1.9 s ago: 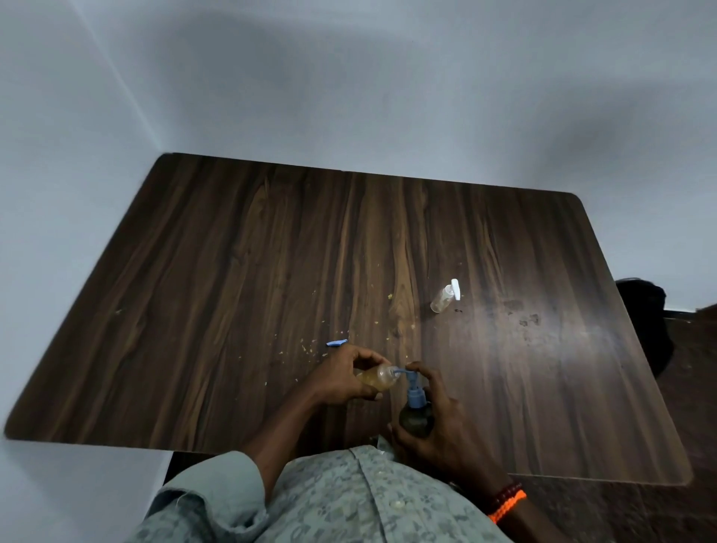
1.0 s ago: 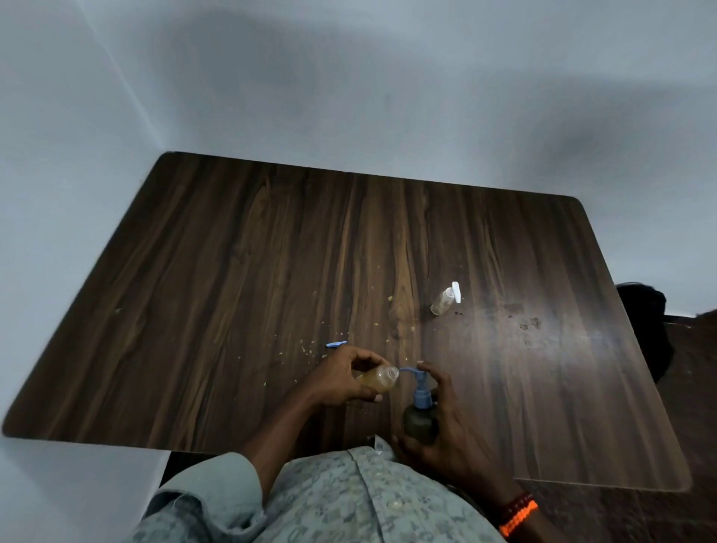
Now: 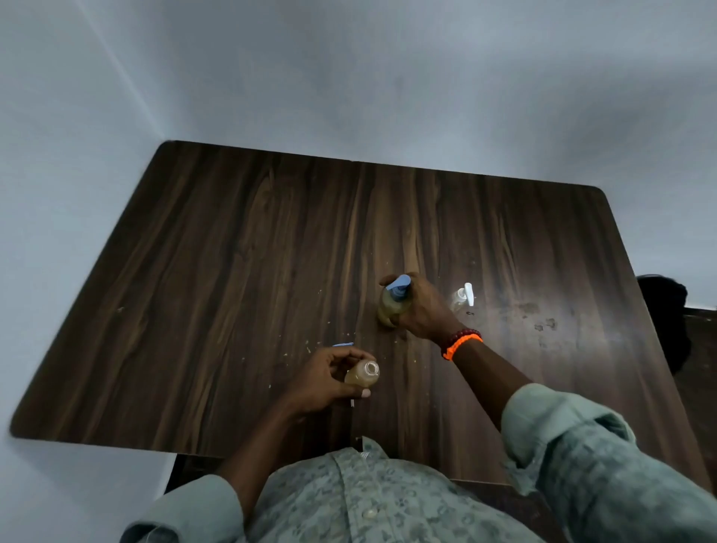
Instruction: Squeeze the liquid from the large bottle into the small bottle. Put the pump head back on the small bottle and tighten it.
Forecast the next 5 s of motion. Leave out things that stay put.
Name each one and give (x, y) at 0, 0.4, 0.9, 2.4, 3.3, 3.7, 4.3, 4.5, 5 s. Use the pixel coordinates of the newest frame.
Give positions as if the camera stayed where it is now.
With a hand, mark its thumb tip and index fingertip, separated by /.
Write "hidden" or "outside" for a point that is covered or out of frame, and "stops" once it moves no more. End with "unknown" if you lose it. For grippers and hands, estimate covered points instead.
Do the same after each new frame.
small clear bottle: (362, 374) (363, 366) (345, 349) (370, 355) (370, 350) (375, 357) (388, 360) (397, 361) (421, 340)
small blue pump head: (345, 347) (345, 347) (345, 347) (402, 324) (385, 335) (396, 343) (405, 357) (420, 356) (440, 331)
left hand: (367, 395)/(372, 360) (369, 387)/(373, 352) (356, 369)/(350, 334) (379, 373)/(379, 339) (383, 365)/(384, 330) (386, 376)/(390, 339) (400, 375)/(406, 343) (405, 382)/(407, 343) (434, 346)/(436, 326)
right hand: (392, 309)/(391, 286) (392, 306)/(387, 267) (381, 375)/(388, 368) (398, 332)/(411, 302) (377, 344)/(393, 305) (384, 348)/(395, 302) (391, 359)/(398, 335) (409, 358)/(411, 346) (431, 333)/(437, 328)

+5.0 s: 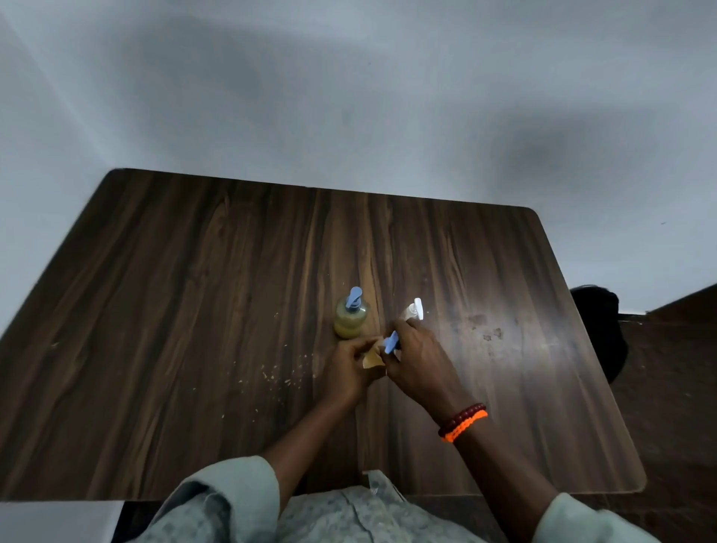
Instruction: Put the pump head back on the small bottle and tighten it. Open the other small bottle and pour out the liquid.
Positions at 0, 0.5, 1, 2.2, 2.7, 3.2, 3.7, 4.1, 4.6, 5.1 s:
small clear bottle: (375, 355) (392, 309) (385, 313) stops
small blue pump head: (390, 344) (401, 302) (391, 306) stops
small clear bottle: (408, 315) hidden hidden (419, 334) (406, 376) (360, 395) (335, 412) (340, 419) (345, 419) (344, 424)
white pump head: (417, 309) hidden hidden (426, 324) (415, 354) (365, 368) (342, 382) (351, 388) (355, 388) (368, 364)
left hand: (387, 360)/(388, 340) (396, 304)/(395, 305) (383, 310)/(381, 307) (420, 339)/(424, 333) (418, 379)/(417, 371) (373, 401)/(369, 395) (353, 415)/(347, 419) (359, 424)/(350, 424) (363, 425)/(357, 421) (364, 426)/(358, 416)
right hand: (383, 347)/(389, 341) (396, 303)/(394, 294) (391, 308)/(387, 301) (423, 325)/(425, 315) (403, 359)/(419, 364) (364, 387)/(372, 338) (335, 397)/(350, 355) (343, 399)/(354, 359) (344, 405)/(364, 345) (364, 375)/(381, 343)

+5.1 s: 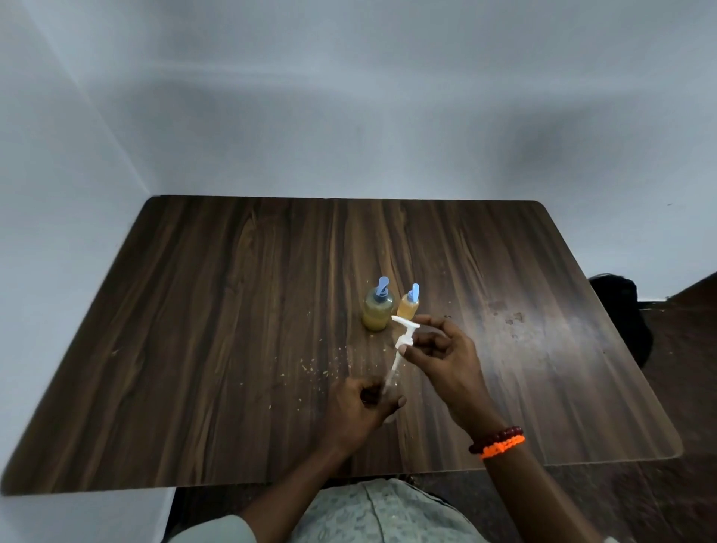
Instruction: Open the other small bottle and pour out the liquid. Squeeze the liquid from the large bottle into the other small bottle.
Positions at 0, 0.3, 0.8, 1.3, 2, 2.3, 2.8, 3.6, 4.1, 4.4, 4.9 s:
large bottle with blue pump: (378, 308) (378, 308) (378, 308) (378, 308) (378, 308) (377, 308) (373, 321) (380, 326) (382, 345) (375, 373) (372, 374)
small clear bottle: (388, 395) (386, 391) (386, 391) (409, 370) (453, 365) (448, 368) (437, 373) (442, 369) (443, 359) (416, 349) (414, 346)
white pump head: (404, 338) (435, 328) (418, 372) (425, 357) stops
left hand: (406, 395)/(398, 389) (399, 395)/(394, 395) (401, 398)/(390, 392) (415, 382)/(405, 362) (392, 323)/(379, 274) (392, 324)/(380, 305) (378, 298)/(378, 296) (390, 298)/(378, 312) (385, 300)/(391, 336) (394, 318)/(386, 360) (394, 323)/(388, 362)
right hand: (402, 349)/(414, 320) (432, 339)/(442, 323) (421, 375)/(429, 372) (411, 377)/(406, 359) (442, 371)/(440, 354) (437, 375)/(434, 363) (427, 378)/(423, 366) (429, 375)/(428, 363) (428, 367)/(427, 351) (403, 356)/(404, 343) (404, 354)/(403, 339)

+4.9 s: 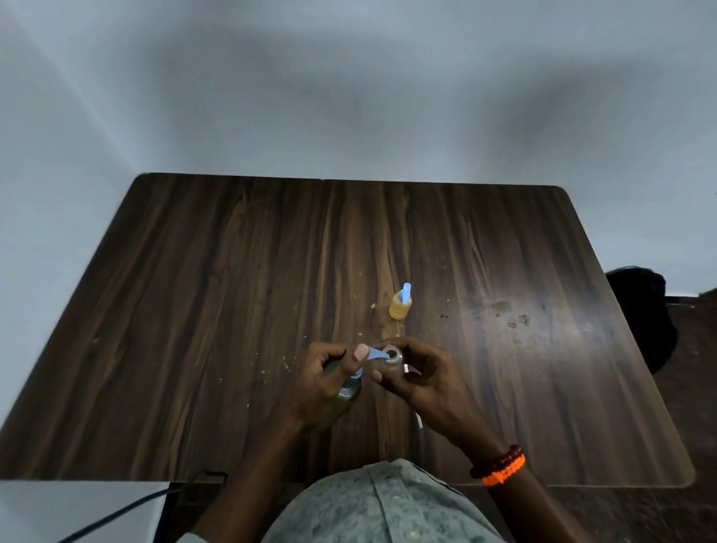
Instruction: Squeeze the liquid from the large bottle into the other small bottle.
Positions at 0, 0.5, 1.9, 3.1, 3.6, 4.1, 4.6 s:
large bottle with blue pump: (342, 392) (328, 368) (334, 366) (330, 359) (332, 359) stops
left hand: (365, 342)/(361, 378) (361, 346)/(343, 370) (372, 355)/(341, 374) (375, 342)/(335, 371) (377, 341)/(338, 375) (376, 346)/(337, 381) (375, 350)/(336, 384)
right hand: (379, 371)/(380, 353) (373, 372)/(374, 351) (367, 378)/(366, 358) (366, 362)/(366, 343) (365, 369)/(368, 344) (367, 372)/(368, 347) (363, 375)/(365, 347)

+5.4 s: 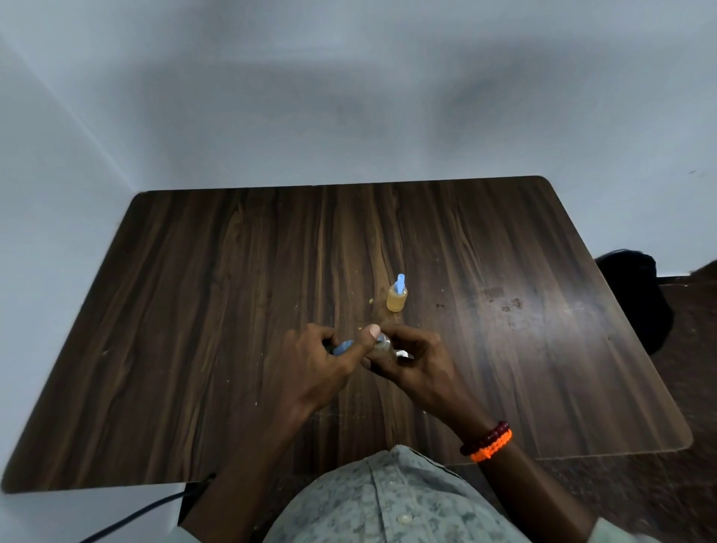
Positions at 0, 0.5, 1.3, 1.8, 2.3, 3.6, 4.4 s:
large bottle with blue pump: (333, 350) (334, 352) (329, 352) (330, 349) (331, 349) (327, 362) (325, 379)
left hand: (371, 331)/(335, 369) (372, 330)/(334, 371) (362, 331)/(335, 369) (362, 324)/(328, 369) (369, 327)/(332, 366) (366, 332)/(338, 378) (368, 340)/(337, 384)
right hand: (366, 358)/(365, 333) (365, 359)/(364, 333) (360, 356)/(358, 334) (360, 357)/(359, 335) (363, 355)/(361, 333) (360, 364)/(361, 338) (356, 369)/(357, 341)

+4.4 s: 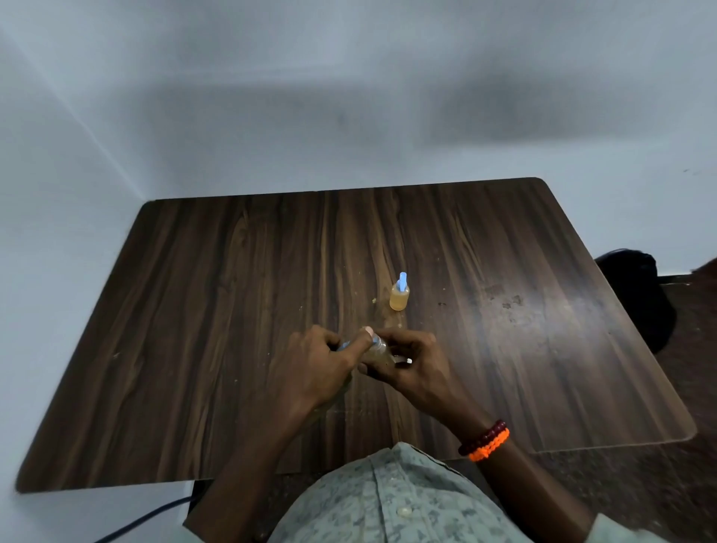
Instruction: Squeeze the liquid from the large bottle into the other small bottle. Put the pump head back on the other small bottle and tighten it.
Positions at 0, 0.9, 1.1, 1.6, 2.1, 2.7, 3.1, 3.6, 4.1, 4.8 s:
large bottle with blue pump: (332, 367) (325, 380) (324, 378) (327, 370) (328, 351) (327, 352) (326, 365) (328, 338) (322, 324) (318, 299)
small clear bottle: (378, 350) (377, 344) (379, 337) (381, 335) (379, 332) (377, 335) (379, 334) (389, 330) (406, 337) (414, 333)
left hand: (372, 328)/(344, 374) (371, 316)/(341, 361) (368, 309)/(339, 358) (371, 305)/(346, 346) (367, 303)/(338, 347) (366, 308)/(346, 343) (359, 386)/(360, 339) (338, 356)/(345, 334) (331, 346)/(337, 310) (309, 310)/(326, 280)
right hand: (362, 360)/(362, 333) (365, 357)/(364, 329) (367, 349)/(365, 324) (368, 348)/(367, 320) (368, 343)/(365, 315) (368, 348)/(366, 319) (369, 347)/(368, 319) (377, 350)/(380, 319) (390, 354)/(394, 326) (398, 349)/(403, 321)

